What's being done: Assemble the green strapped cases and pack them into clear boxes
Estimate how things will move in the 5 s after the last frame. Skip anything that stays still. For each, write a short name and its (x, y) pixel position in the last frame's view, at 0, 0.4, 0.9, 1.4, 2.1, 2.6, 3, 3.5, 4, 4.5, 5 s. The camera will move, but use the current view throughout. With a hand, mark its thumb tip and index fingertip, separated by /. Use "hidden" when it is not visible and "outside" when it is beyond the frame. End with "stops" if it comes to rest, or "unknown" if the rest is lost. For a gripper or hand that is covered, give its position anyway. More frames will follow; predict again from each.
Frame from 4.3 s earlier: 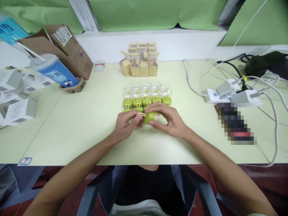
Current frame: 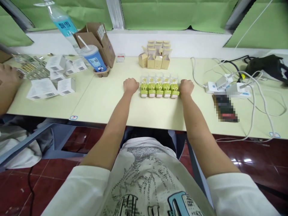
green and white strapped case: (144, 87) (144, 87) (144, 87) (144, 87) (144, 87) (144, 87) (144, 88) (144, 68) (145, 73) stops
left hand: (136, 83)/(134, 84) (136, 83)/(134, 85) (135, 83)/(133, 84) (135, 83)/(134, 85) (136, 83)/(136, 87) (137, 82)/(135, 87) (145, 82)/(145, 83) (146, 62)/(145, 65) (146, 69)/(146, 70) (145, 68)/(146, 70) (145, 72)/(146, 73)

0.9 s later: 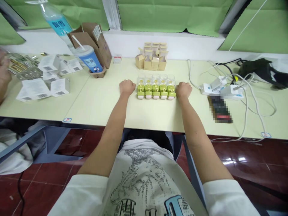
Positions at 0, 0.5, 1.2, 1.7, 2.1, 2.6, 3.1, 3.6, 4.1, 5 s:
green and white strapped case: (141, 88) (141, 88) (141, 88) (141, 88) (141, 89) (141, 69) (142, 74) (141, 74) (141, 76) (142, 78)
left hand: (132, 84)/(130, 85) (132, 84)/(131, 86) (134, 84)/(133, 88) (134, 83)/(132, 88) (142, 83)/(142, 84) (143, 63)/(142, 66) (143, 70)/(143, 71) (142, 69)/(143, 71) (142, 73)/(143, 74) (143, 76)/(142, 76)

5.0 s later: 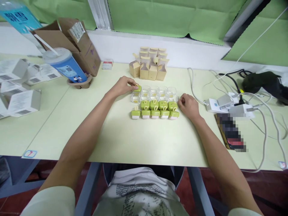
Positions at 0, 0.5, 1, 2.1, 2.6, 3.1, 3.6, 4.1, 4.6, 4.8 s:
green and white strapped case: (136, 114) (136, 114) (136, 114) (136, 93) stops
left hand: (138, 88)/(138, 87) (138, 88)/(137, 88) (136, 94)/(135, 90) (135, 99)/(136, 92) (135, 100)/(134, 96) (134, 100)/(134, 96) (130, 97)/(131, 96) (129, 96)/(131, 97) (141, 98)/(143, 98) (142, 102)/(144, 105)

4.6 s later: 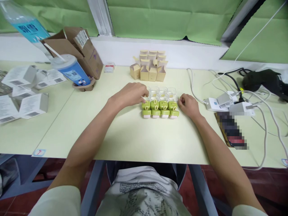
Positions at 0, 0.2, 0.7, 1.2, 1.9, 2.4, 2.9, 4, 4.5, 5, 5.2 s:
green and white strapped case: (146, 105) (146, 106) (144, 90) (147, 88) (147, 89) stops
green and white strapped case: (147, 114) (147, 114) (147, 114) (147, 114) (147, 114) (147, 114) (147, 114) (147, 114) (148, 114) (148, 95) (147, 95)
left hand: (142, 100)/(144, 99) (143, 103)/(145, 106) (144, 84)/(144, 86) (145, 84)/(146, 86) (146, 87)/(146, 87) (148, 90)/(146, 87) (148, 93)/(147, 89) (147, 124)/(146, 111) (144, 118)/(148, 110) (143, 98)/(147, 94) (143, 98)/(146, 97)

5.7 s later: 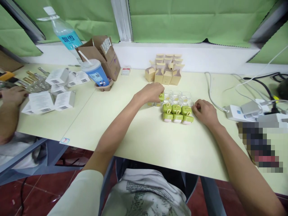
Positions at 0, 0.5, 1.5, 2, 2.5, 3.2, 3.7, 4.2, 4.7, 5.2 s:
green and white strapped case: (167, 108) (167, 108) (167, 108) (167, 106) (170, 89) (168, 92) stops
green and white strapped case: (176, 109) (176, 109) (176, 109) (176, 109) (176, 109) (176, 109) (176, 109) (176, 109) (178, 99) (179, 90)
left hand: (157, 101)/(158, 98) (156, 103)/(158, 100) (154, 100)/(155, 99) (145, 105)/(153, 91) (148, 106)/(155, 86) (157, 107)/(166, 86) (159, 110)/(165, 87) (158, 106)/(166, 82) (149, 106)/(158, 83) (149, 106)/(157, 84)
right hand: (193, 106)/(197, 108) (194, 106)/(196, 108) (175, 100)/(175, 101) (170, 103)/(169, 103) (170, 85)/(173, 84) (169, 91)/(166, 86) (168, 94)/(164, 91) (181, 107)/(181, 108) unknown

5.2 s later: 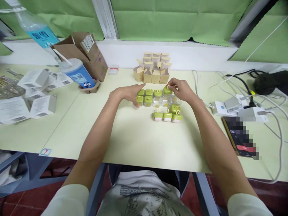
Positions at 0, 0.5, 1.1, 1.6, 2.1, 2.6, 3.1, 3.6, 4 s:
green and white strapped case: (176, 109) (176, 109) (176, 109) (176, 109) (179, 95) (176, 90) (176, 91) (178, 90) hidden
left hand: (139, 108)/(146, 84) (139, 108)/(144, 85) (138, 107)/(143, 93) stops
right hand: (169, 88)/(167, 88) (168, 90)/(165, 90) (166, 96)/(165, 93) (172, 97)/(176, 96) (180, 90)/(182, 91) (176, 84)/(179, 86) (176, 85)/(178, 86) (179, 85)/(178, 86) unknown

